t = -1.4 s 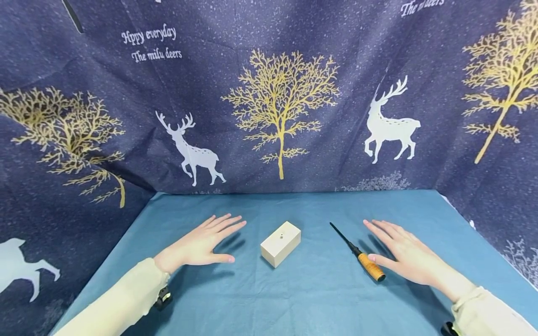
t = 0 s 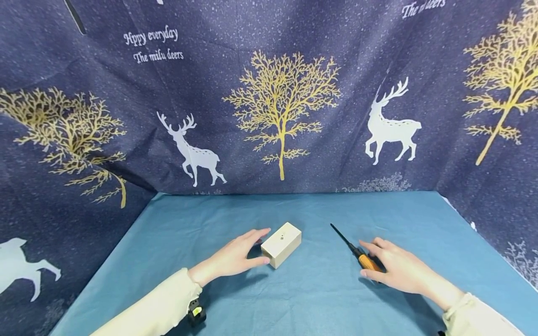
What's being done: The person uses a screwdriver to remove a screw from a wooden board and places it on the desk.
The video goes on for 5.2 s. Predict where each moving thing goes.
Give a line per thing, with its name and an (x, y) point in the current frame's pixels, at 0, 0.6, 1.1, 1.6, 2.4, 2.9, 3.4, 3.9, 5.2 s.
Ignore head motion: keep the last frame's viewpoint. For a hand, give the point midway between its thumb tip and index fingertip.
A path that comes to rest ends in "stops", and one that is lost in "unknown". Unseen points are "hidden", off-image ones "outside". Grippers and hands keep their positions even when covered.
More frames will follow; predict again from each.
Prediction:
orange-handled screwdriver: (362, 259) (362, 258) (361, 258) (362, 258) (360, 246) (359, 241) (356, 235) (353, 231) (323, 225)
light wooden block: (282, 245) (282, 245) (284, 249) (287, 251) (289, 252) (290, 253) (291, 257) (294, 263) (295, 264)
small metal screw: (282, 237) (283, 237) (284, 241) (287, 243) (289, 244) (290, 246) (291, 249) (294, 256) (295, 256)
left hand: (269, 245) (274, 248) (275, 253) (278, 258) (282, 249) (282, 249) (283, 252) (286, 258) (288, 256)
right hand: (358, 259) (359, 267) (360, 267) (361, 269) (364, 255) (365, 247) (363, 236) (358, 228) (329, 210)

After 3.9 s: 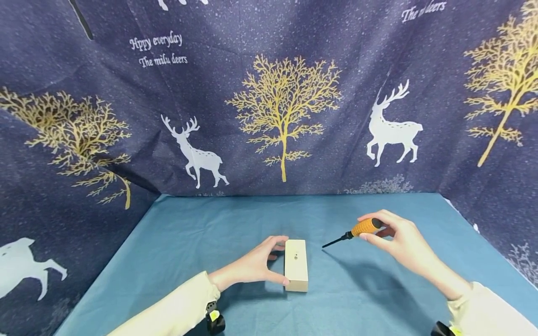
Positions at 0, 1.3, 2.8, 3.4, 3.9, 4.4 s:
orange-handled screwdriver: (354, 231) (324, 225) (309, 219) (305, 217) (304, 219) (300, 216)
right hand: (359, 229) (330, 211) (309, 198) (299, 195) (301, 197) (295, 197)

